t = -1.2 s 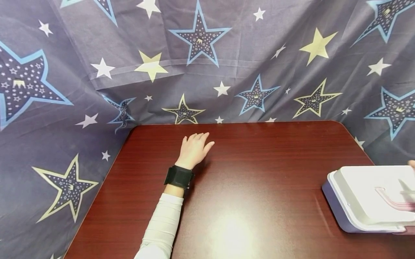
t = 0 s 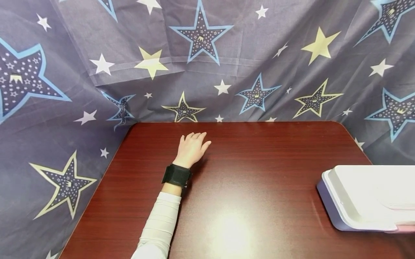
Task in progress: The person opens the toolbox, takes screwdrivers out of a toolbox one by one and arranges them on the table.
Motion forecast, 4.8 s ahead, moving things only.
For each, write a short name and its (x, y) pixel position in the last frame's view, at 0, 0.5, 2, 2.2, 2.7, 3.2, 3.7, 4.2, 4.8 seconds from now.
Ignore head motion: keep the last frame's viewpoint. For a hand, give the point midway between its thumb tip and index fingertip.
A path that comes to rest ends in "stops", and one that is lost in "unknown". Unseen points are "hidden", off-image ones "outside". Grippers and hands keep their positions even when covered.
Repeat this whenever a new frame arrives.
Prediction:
white and lavender plastic toolbox: hidden (323, 172) (257, 160) (257, 160) (248, 156) (237, 156) (240, 161) stops
left hand: (201, 137) (197, 136) (208, 135) (212, 141) (205, 150) (201, 167) (213, 184) (212, 157) (214, 155)

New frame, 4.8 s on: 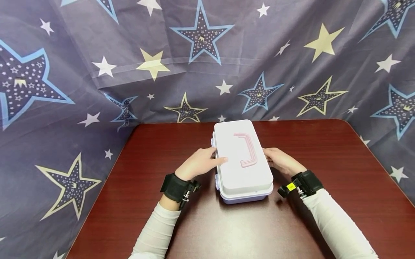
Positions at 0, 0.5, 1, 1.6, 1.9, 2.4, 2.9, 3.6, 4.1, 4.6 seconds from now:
left hand: (216, 155) (216, 154) (217, 155) (217, 154) (217, 154) (218, 149) (259, 168) (260, 188) (259, 176) (239, 169)
right hand: (248, 153) (252, 152) (256, 152) (256, 158) (252, 158) (263, 162) (268, 171) (254, 187) (256, 180) (256, 180)

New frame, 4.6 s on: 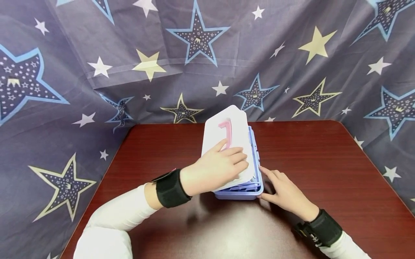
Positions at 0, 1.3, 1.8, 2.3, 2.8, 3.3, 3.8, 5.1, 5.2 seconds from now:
white and lavender plastic toolbox: (233, 154) (216, 155) (214, 157) (223, 158) (231, 159) stops
small black screwdriver: hidden (215, 149) (215, 149) (215, 149) (215, 149) (215, 149) (215, 149) (237, 145) (247, 142)
left hand: (234, 169) (153, 170) (158, 184) (166, 187) (171, 187) (167, 168) (164, 165) (168, 168) (169, 168)
right hand: (251, 180) (245, 180) (246, 179) (256, 179) (270, 178) (258, 146) (229, 147) (237, 138) (246, 136)

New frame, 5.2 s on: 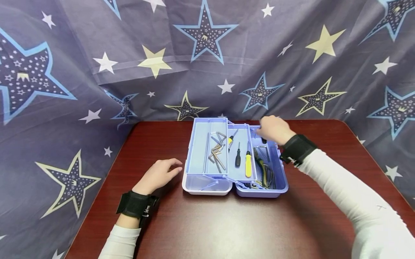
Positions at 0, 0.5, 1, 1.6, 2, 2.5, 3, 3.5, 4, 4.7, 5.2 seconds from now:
small black screwdriver: (264, 140) (304, 151) (301, 164) (305, 162) stops
yellow-handled screwdriver: (248, 162) (248, 162) (248, 162) (248, 162) (248, 162) (248, 162) (248, 168) (249, 163) (276, 152) (318, 164) (317, 174)
right hand: (253, 134) (292, 148) (293, 162) (293, 149) (270, 144) (238, 154) (236, 154) (238, 153) (265, 144) (305, 158) (304, 169)

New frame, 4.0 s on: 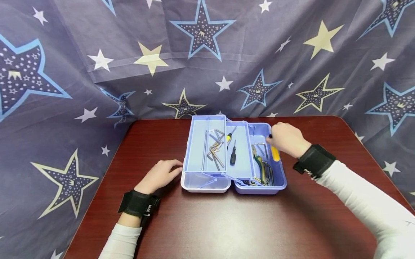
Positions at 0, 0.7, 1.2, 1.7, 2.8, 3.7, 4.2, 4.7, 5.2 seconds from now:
yellow-handled screwdriver: (274, 150) (316, 161) (315, 172) stops
black screwdriver: (233, 155) (233, 155) (233, 155) (233, 155) (234, 156) (240, 157) (277, 147) (321, 160) (321, 165)
right hand: (263, 142) (303, 155) (302, 166) (302, 161) (232, 148) (230, 151) (268, 143) (310, 157) (312, 171)

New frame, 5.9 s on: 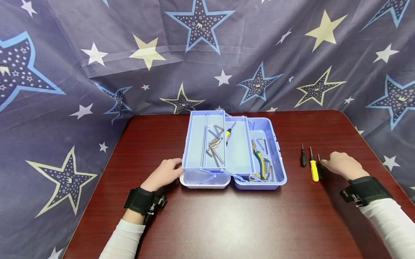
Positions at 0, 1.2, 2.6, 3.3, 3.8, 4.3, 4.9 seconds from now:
yellow-handled screwdriver: (228, 132) (228, 132) (228, 132) (242, 147) (240, 152) (279, 138) (332, 159)
right hand: (318, 162) (321, 161) (276, 132) (232, 139) (231, 143) (269, 132) (321, 153)

